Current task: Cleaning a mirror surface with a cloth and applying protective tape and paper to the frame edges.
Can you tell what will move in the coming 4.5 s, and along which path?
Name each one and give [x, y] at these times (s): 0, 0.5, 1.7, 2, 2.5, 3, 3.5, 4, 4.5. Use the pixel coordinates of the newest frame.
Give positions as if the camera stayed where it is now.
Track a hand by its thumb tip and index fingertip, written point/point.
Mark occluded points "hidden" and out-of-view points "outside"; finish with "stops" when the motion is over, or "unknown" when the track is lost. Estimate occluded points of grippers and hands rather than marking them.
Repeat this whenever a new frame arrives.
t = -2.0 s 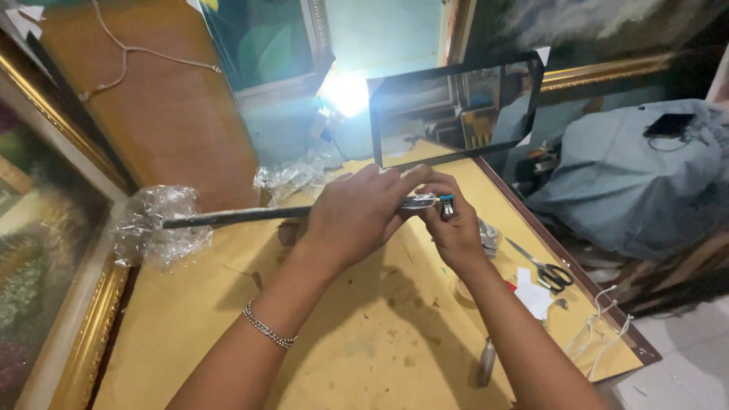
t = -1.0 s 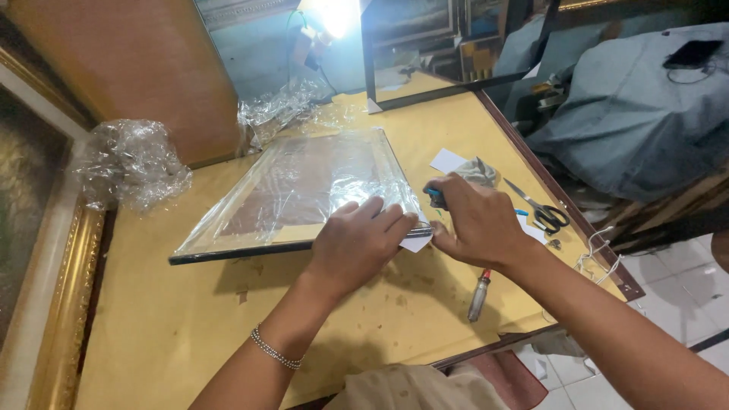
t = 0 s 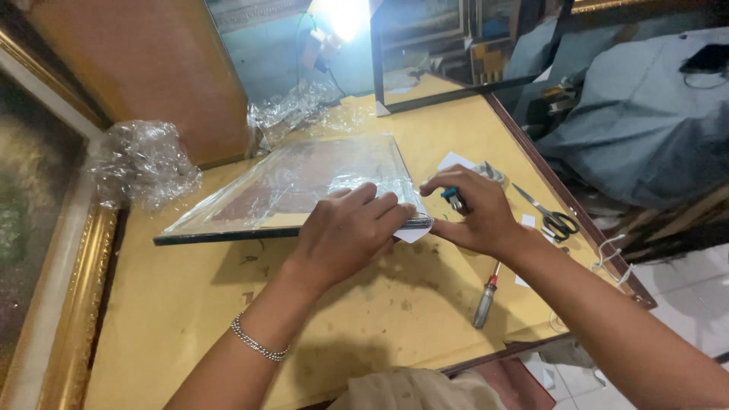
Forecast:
black-framed mirror wrapped in plastic: [310, 189] [323, 78] [314, 112] [267, 134] [291, 191] [278, 194] [276, 192] [246, 138] [322, 71]
blue and metal stapler: [461, 198] [490, 1] [467, 16] [477, 98] [434, 191] [428, 201] [425, 196] [393, 114] outside
white paper corner piece: [413, 229] outside outside [412, 110] [401, 222] [390, 230] [387, 225] [350, 109] outside
left hand: [396, 217]/[398, 215] outside outside [400, 124]/[396, 97] [389, 232]/[386, 212] [378, 247]/[376, 223] [373, 237]/[368, 213] [169, 157]/[129, 181] [205, 33]/[196, 47]
right hand: [417, 219]/[422, 187] [439, 5]/outside [423, 17]/outside [446, 103]/[434, 89] [409, 247]/[405, 176] [389, 235]/[369, 202] [383, 226]/[372, 203] [350, 112]/[356, 95] outside

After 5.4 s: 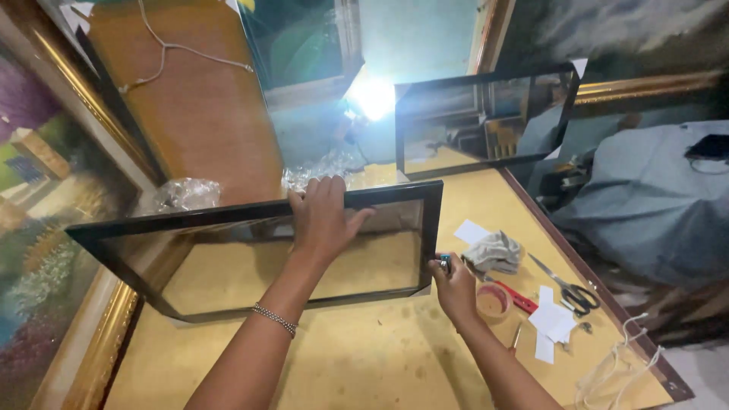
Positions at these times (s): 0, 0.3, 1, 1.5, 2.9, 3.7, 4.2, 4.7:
black-framed mirror wrapped in plastic: [273, 256] [284, 261] [312, 249] [311, 244] [297, 247] [308, 279] [308, 320] [290, 327]
blue and metal stapler: [447, 265] [445, 276] [562, 317] [534, 288] [450, 249] [498, 296] [491, 335] [483, 330]
white paper corner piece: [423, 292] [424, 294] [446, 287] [445, 284] hidden hidden hidden hidden
white paper corner piece: [554, 321] [554, 321] [552, 314] [527, 232] [464, 202] [474, 250] [474, 332] [444, 347]
left hand: [369, 217]/[342, 196] [378, 234]/[354, 217] [439, 226]/[413, 212] [438, 234]/[430, 207] [441, 220]/[435, 213] [456, 277]/[452, 262] [456, 341]/[458, 328] [434, 350]/[432, 338]
right hand: [430, 262]/[435, 256] [431, 275]/[436, 271] [544, 328]/[559, 304] [526, 256]/[536, 257] [440, 245]/[461, 212] [486, 260]/[476, 261] [482, 341]/[467, 299] [440, 344]/[434, 319]

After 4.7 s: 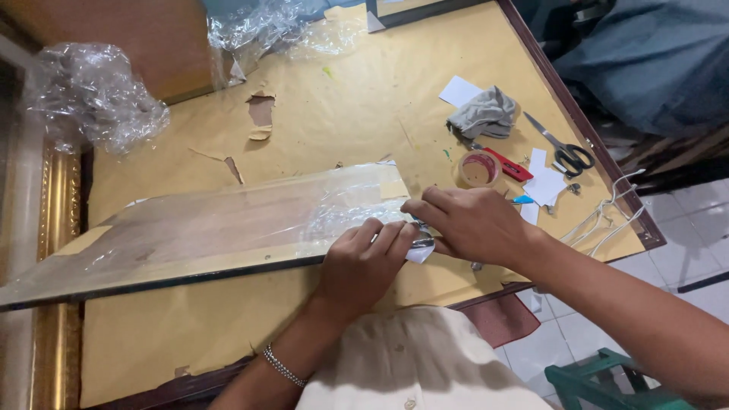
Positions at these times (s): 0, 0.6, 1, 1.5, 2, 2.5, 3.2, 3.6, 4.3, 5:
black-framed mirror wrapped in plastic: [233, 233] [215, 220] [177, 157] [185, 148] [193, 147] [192, 151] [164, 224] [190, 232] [191, 228] [225, 140]
blue and metal stapler: [467, 214] [443, 196] [455, 137] [440, 87] [438, 100] [414, 105] [433, 152] [431, 193] [426, 186] [482, 46]
white paper corner piece: hidden hidden hidden [377, 182] [379, 187] [378, 189] hidden hidden hidden [378, 141]
white paper corner piece: [419, 247] [408, 230] [389, 131] [388, 109] [385, 94] [389, 101] [394, 196] [400, 225] [396, 223] [404, 39]
left hand: [410, 241]/[408, 228] [396, 231]/[394, 213] [387, 129]/[372, 122] [386, 108]/[367, 103] [383, 91]/[369, 86] [382, 99]/[371, 92] [391, 211]/[377, 190] [389, 237]/[379, 219] [383, 236]/[376, 214] [174, 127]/[132, 134]
right hand: [417, 232]/[410, 205] [417, 224]/[401, 169] [446, 92]/[442, 112] [409, 104]/[399, 94] [408, 104]/[402, 62] [391, 112]/[389, 91] [415, 139]/[423, 169] [400, 232]/[372, 194] [395, 226]/[383, 205] [451, 44]/[451, 31]

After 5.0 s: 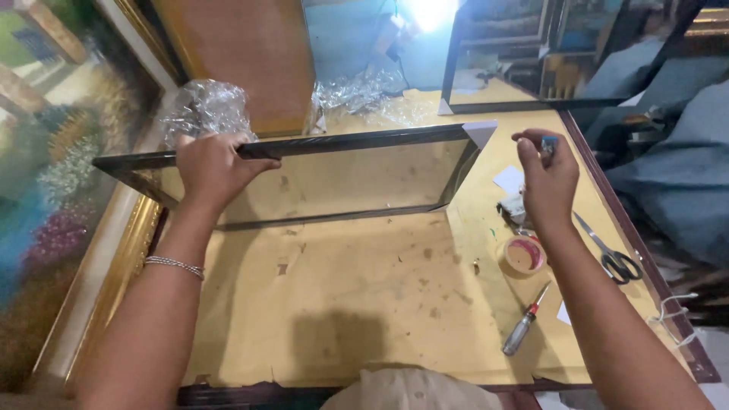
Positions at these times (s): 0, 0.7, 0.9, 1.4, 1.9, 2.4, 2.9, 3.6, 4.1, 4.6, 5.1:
black-framed mirror wrapped in plastic: [313, 180] [426, 147] [430, 142] [417, 152] [424, 164] [427, 162] [413, 163] [402, 159] [413, 174] [418, 211] [409, 229]
blue and metal stapler: [548, 153] [616, 263] [614, 284] [627, 285] [505, 190] [342, 179] [334, 175] [352, 189] [353, 196] [402, 235] [397, 266]
white paper corner piece: [481, 133] [603, 55] [600, 54] [591, 51] [580, 47] [543, 68] [527, 64] [507, 62] [512, 104] [513, 151] [519, 178]
white paper corner piece: [589, 284] [589, 284] [589, 284] [592, 288] [452, 191] [291, 199] [288, 189] [279, 190] [302, 230] [309, 276] [317, 304]
left hand: [279, 162]/[247, 159] [432, 130]/[396, 127] [427, 137]/[397, 121] [297, 161]/[286, 154] [304, 185]/[304, 172] [302, 214]/[300, 183] [318, 197]/[308, 186] [312, 193]/[307, 185] [328, 231]/[318, 218] [341, 270]/[335, 261] [349, 295]/[345, 286]
right hand: [521, 146]/[523, 136] [595, 260]/[608, 259] [586, 291]/[609, 284] [601, 288]/[626, 285] [482, 187]/[485, 179] [318, 186]/[316, 178] [316, 176]/[311, 166] [334, 194]/[295, 174] [336, 228]/[327, 197] [354, 238]/[372, 228] [358, 298]/[355, 267]

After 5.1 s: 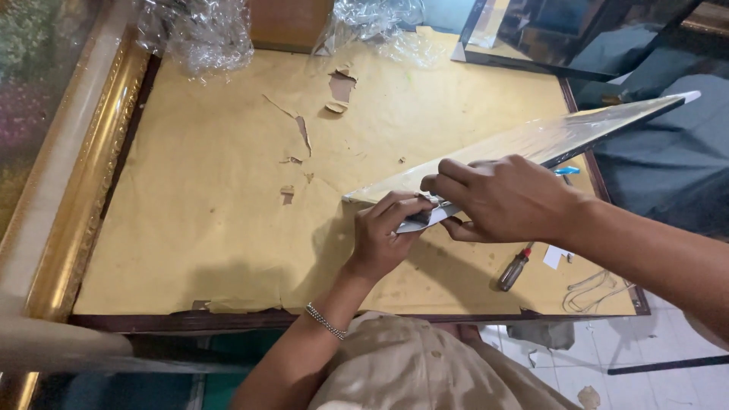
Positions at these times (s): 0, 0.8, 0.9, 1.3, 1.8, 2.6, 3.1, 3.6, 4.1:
black-framed mirror wrapped in plastic: [518, 150] [534, 111] [530, 97] [501, 87] [494, 94] [515, 93] [532, 117] [540, 139] [527, 151]
blue and metal stapler: [496, 188] [459, 133] [446, 102] [423, 43] [402, 61] [400, 102] [423, 147] [486, 157] [465, 191]
white paper corner piece: [690, 97] [697, 43] [693, 20] outside outside [684, 7] hidden hidden hidden
white paper corner piece: [426, 218] [416, 157] [404, 131] [377, 97] [372, 104] [380, 120] [400, 164] [427, 206] [420, 222]
left hand: [430, 216]/[430, 207] [417, 162]/[399, 155] [403, 139]/[383, 139] [371, 108]/[355, 122] [371, 115]/[353, 115] [386, 138]/[371, 104] [397, 171]/[393, 164] [406, 207]/[409, 199] [403, 219]/[406, 216]
right hand: [445, 220]/[441, 188] [433, 162]/[434, 137] [416, 136]/[424, 111] [392, 93]/[401, 64] [385, 102]/[383, 73] [388, 130]/[393, 114] [414, 173]/[416, 148] [431, 174]/[448, 171] [424, 230]/[417, 201]

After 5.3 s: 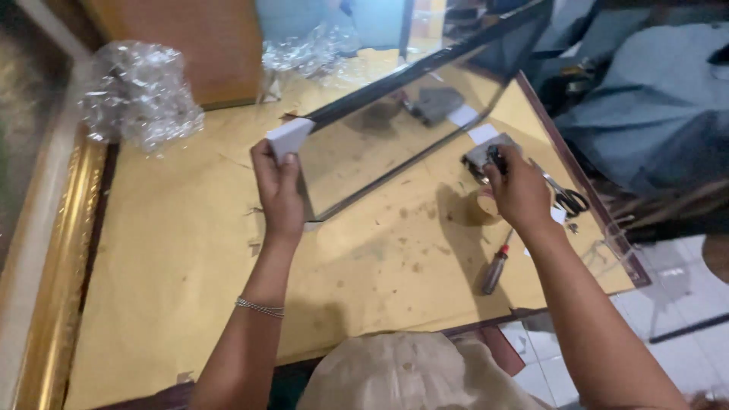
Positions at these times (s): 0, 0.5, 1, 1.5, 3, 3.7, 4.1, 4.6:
black-framed mirror wrapped in plastic: [404, 123] [399, 118] [394, 122] [374, 158] [302, 199] stops
blue and metal stapler: [498, 162] [552, 224] [545, 235] [538, 246] stops
white paper corner piece: hidden hidden [596, 36] [544, 121] [436, 221] stops
white paper corner piece: [289, 138] [262, 131] [243, 152] [218, 227] [177, 290] stops
left hand: [286, 154]/[278, 140] [273, 138]/[248, 133] [247, 155]/[252, 154] [176, 217]/[205, 196] [365, 268]/[350, 237] [254, 273]/[220, 257] [334, 268]/[316, 238] [333, 250]/[312, 222]
right hand: [488, 170]/[498, 153] [538, 231]/[548, 224] [588, 64]/[525, 97] [461, 147]/[456, 148] [361, 267]/[367, 231] [362, 267]/[364, 234] [353, 258]/[350, 229] [370, 242]/[373, 211]

